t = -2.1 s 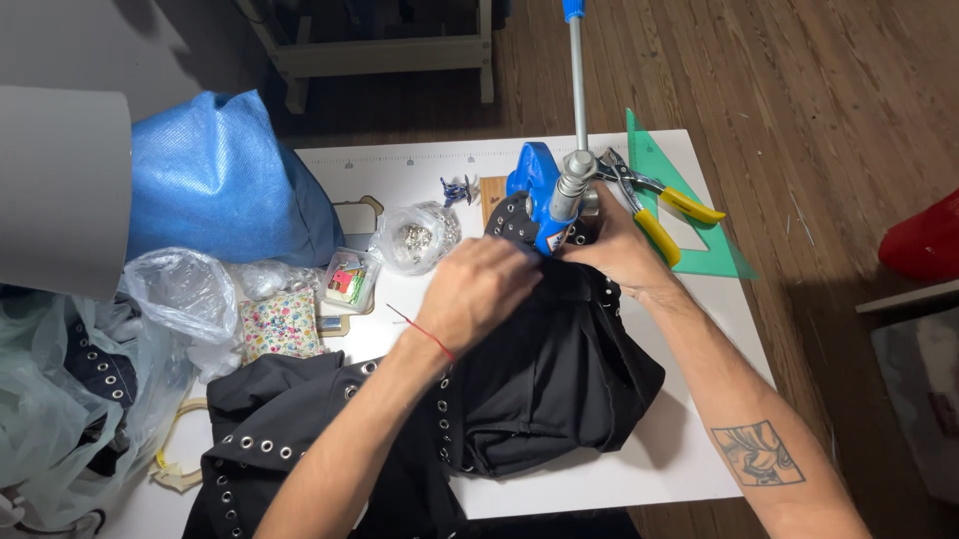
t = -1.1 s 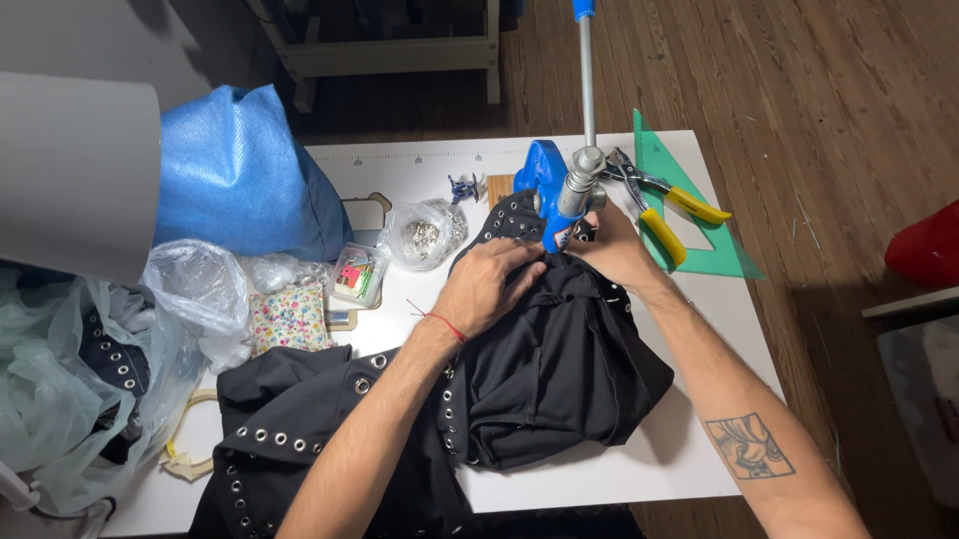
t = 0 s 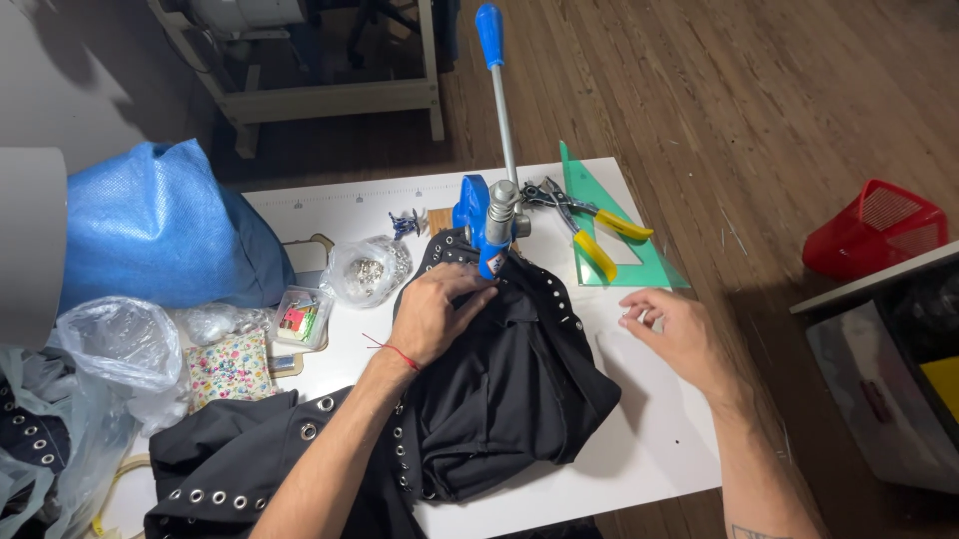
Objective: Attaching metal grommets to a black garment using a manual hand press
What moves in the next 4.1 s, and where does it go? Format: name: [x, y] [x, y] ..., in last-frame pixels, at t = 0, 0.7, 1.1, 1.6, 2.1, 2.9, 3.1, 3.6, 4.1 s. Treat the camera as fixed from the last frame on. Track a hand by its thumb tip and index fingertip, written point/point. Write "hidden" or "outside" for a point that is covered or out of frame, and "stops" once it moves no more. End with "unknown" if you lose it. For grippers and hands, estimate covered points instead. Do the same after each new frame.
small metal grommet washer: [623, 319] [623, 319] [626, 317] [629, 314] [627, 314] [600, 293] [534, 281] [503, 274] [501, 275]
left hand: [490, 294]/[489, 289] [486, 282]/[478, 273] [487, 283]/[476, 273] [469, 280]/[459, 267] [454, 279]/[447, 276] [485, 312]/[476, 290] stops
right hand: [627, 321]/[624, 305] [621, 341]/[616, 332] [613, 338]/[612, 335] [639, 324]/[632, 317] [630, 316]/[629, 313] [598, 293]/[604, 285] [539, 276]/[542, 273] [500, 266]/[502, 268] [498, 268]/[499, 263]

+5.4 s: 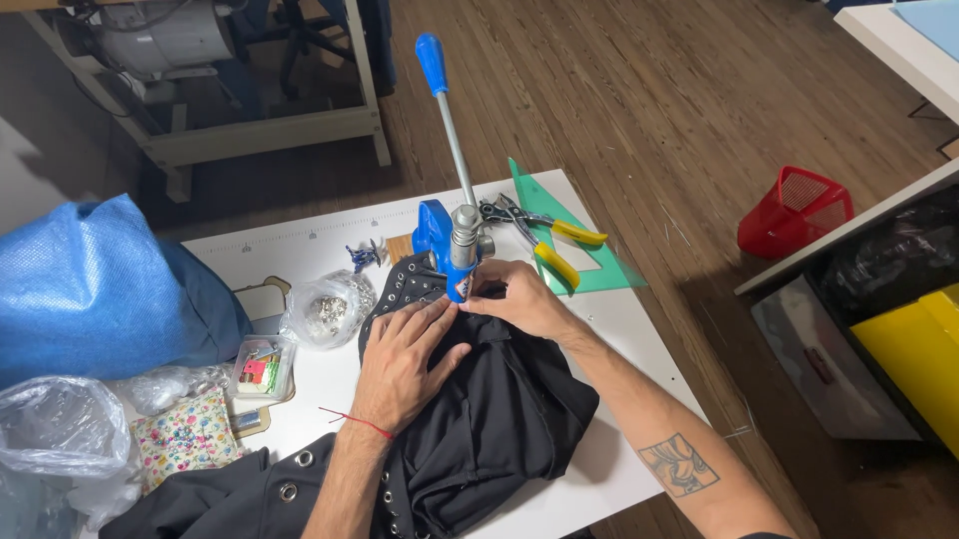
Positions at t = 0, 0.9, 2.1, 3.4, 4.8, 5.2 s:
black garment with metal grommets: [450, 419] [441, 434] stops
metal press lever with blue grip: [448, 117] [448, 117] [448, 117] [448, 117] [462, 105] [477, 128]
right hand: [460, 306]/[466, 297] [462, 304]/[465, 297] [462, 304]/[465, 295] [462, 299]/[461, 301] [436, 13]/[425, 20] unknown

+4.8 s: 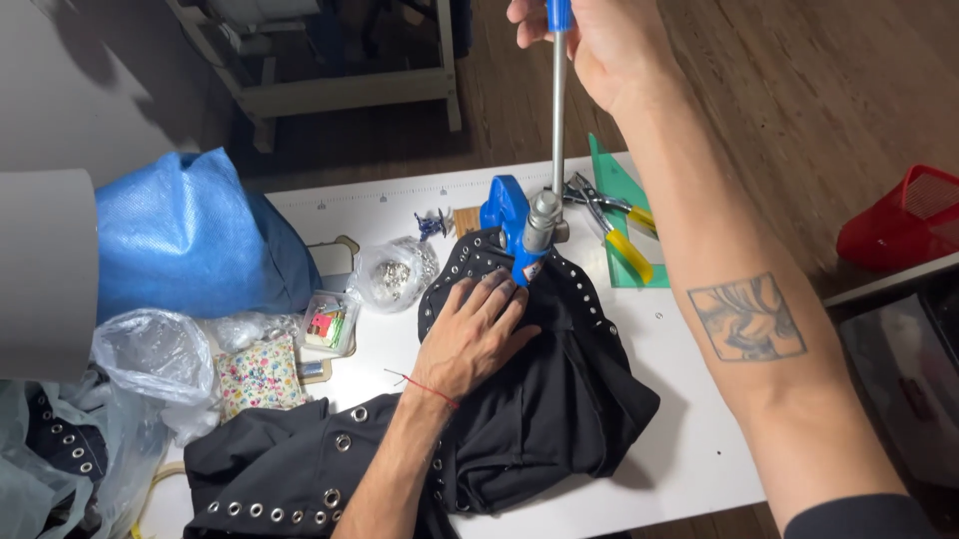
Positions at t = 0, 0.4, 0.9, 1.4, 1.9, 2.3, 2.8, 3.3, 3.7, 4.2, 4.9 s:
black garment with metal grommets: [491, 419] [491, 420] [494, 419] [490, 412] [480, 412] [482, 416] [485, 414] [482, 416] [490, 427] [469, 428] [453, 460]
metal press lever with blue grip: [559, 75] [577, 101] [633, 183] [596, 200] [663, 303] [678, 302] [572, 97] [543, 165] stops
left hand: [538, 327]/[522, 297] [535, 327]/[521, 297] [532, 326]/[524, 295] [531, 325]/[523, 293] [527, 326]/[517, 293] [528, 323]/[520, 291] [530, 326]/[523, 292] [526, 322]/[520, 298] [544, 348]/[532, 325] [475, 412]/[495, 448] [391, 464]/[459, 415]

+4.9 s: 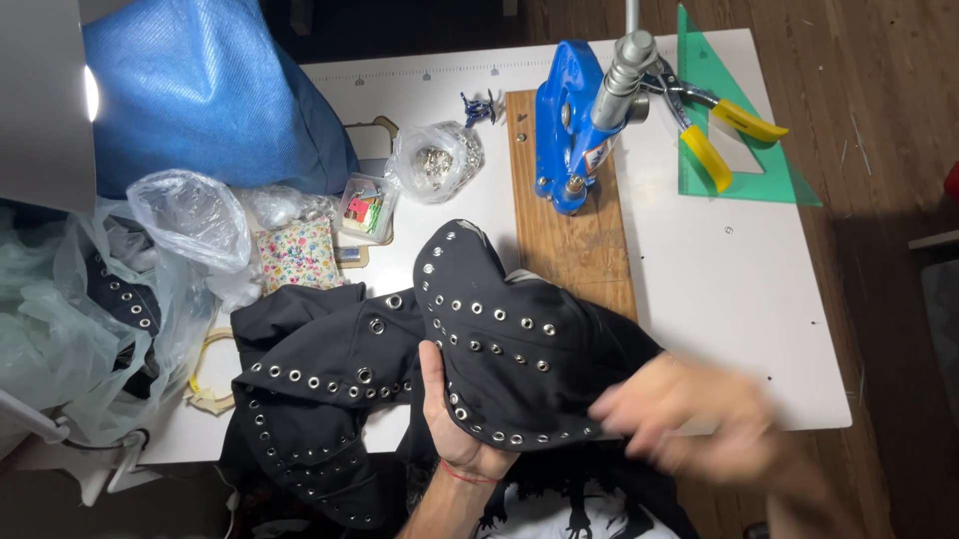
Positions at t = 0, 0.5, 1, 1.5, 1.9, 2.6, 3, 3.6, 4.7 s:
black garment with metal grommets: [487, 352] [472, 356] [469, 384] [461, 373] [455, 373] [438, 378] [454, 376] [470, 380] [469, 389]
left hand: [425, 349]/[497, 309] [404, 366]/[467, 323] [458, 439]/[459, 397] [436, 431]/[430, 462] [438, 430]/[423, 463] [411, 418]/[423, 372] [507, 458]/[486, 379] [507, 407]/[508, 371] [520, 448]/[502, 391]
right hand: [640, 425]/[620, 413] [721, 258]/[726, 227] [599, 299]/[594, 281] [463, 160]/[434, 155] [437, 155]/[440, 157] [436, 164]/[441, 163] [456, 153]/[432, 154] [513, 286]/[510, 286] outside/[563, 414]

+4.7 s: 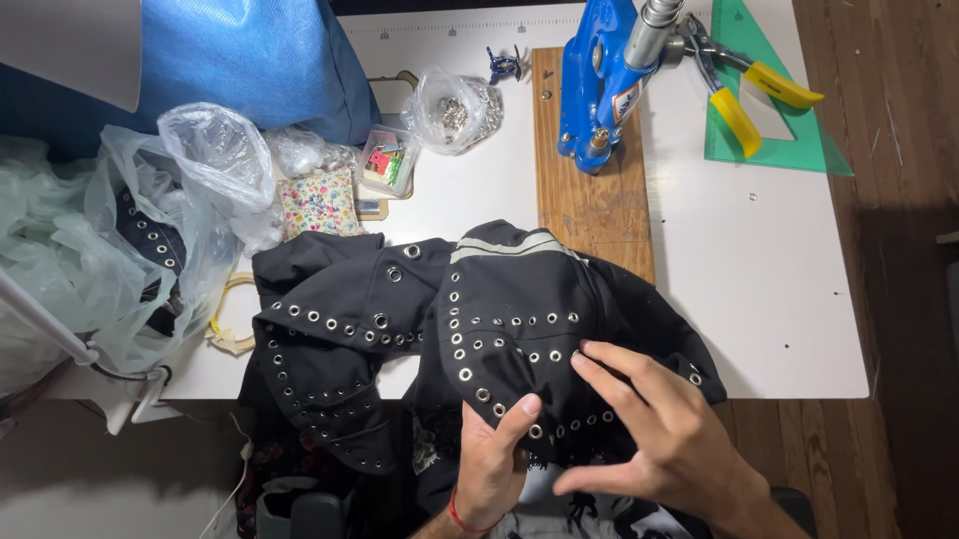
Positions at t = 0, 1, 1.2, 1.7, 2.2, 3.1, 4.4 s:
black garment with metal grommets: [487, 337] [533, 322] [544, 313] [551, 316] [552, 292] [540, 279] [539, 270]
left hand: [535, 397]/[518, 345] [636, 341]/[638, 180] [628, 268]/[635, 176] [629, 227]/[629, 189] [608, 161]/[593, 175] [596, 160]/[587, 147] [602, 172]/[609, 143]
right hand: [550, 483]/[581, 361] [630, 296]/[605, 210] [632, 275]/[624, 207] [648, 237]/[646, 188] [625, 228]/[618, 175] [612, 129]/[629, 52] [614, 137]/[624, 87]

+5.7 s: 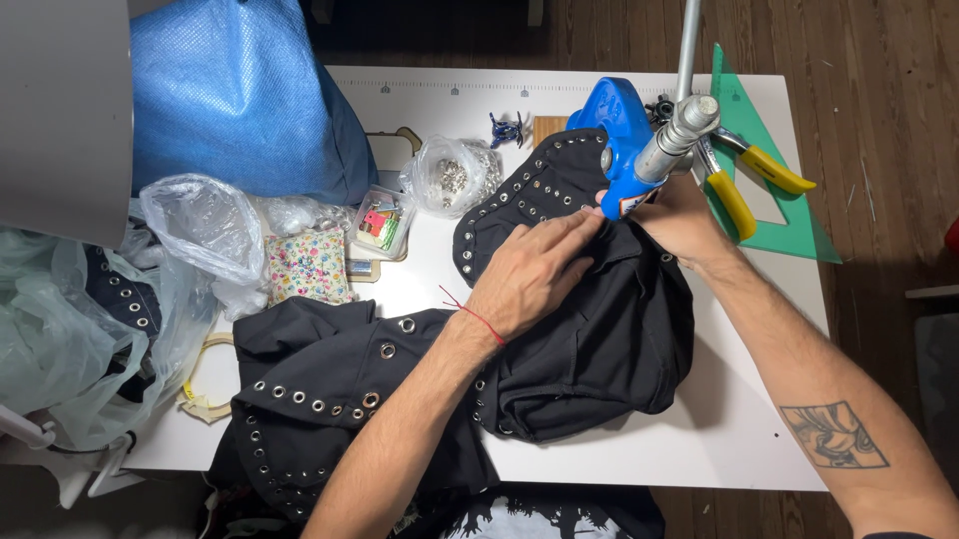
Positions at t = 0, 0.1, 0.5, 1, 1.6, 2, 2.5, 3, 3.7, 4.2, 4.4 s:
left hand: [594, 258]/[603, 216] [594, 259]/[609, 218] [596, 261]/[606, 231] [591, 241]/[600, 213] [584, 242]/[596, 218] [583, 242]/[600, 212] [599, 224]/[595, 217] [598, 242]/[599, 219] [604, 254]/[599, 234] stops
right hand: [604, 197]/[605, 171] [607, 196]/[608, 171] [623, 224]/[640, 197] [617, 220]/[625, 206] [616, 205]/[624, 194] [614, 238]/[622, 216] [626, 208]/[631, 202] [608, 229]/[630, 209] [619, 223]/[628, 212] [608, 218]/[621, 210] [610, 221]/[625, 210]

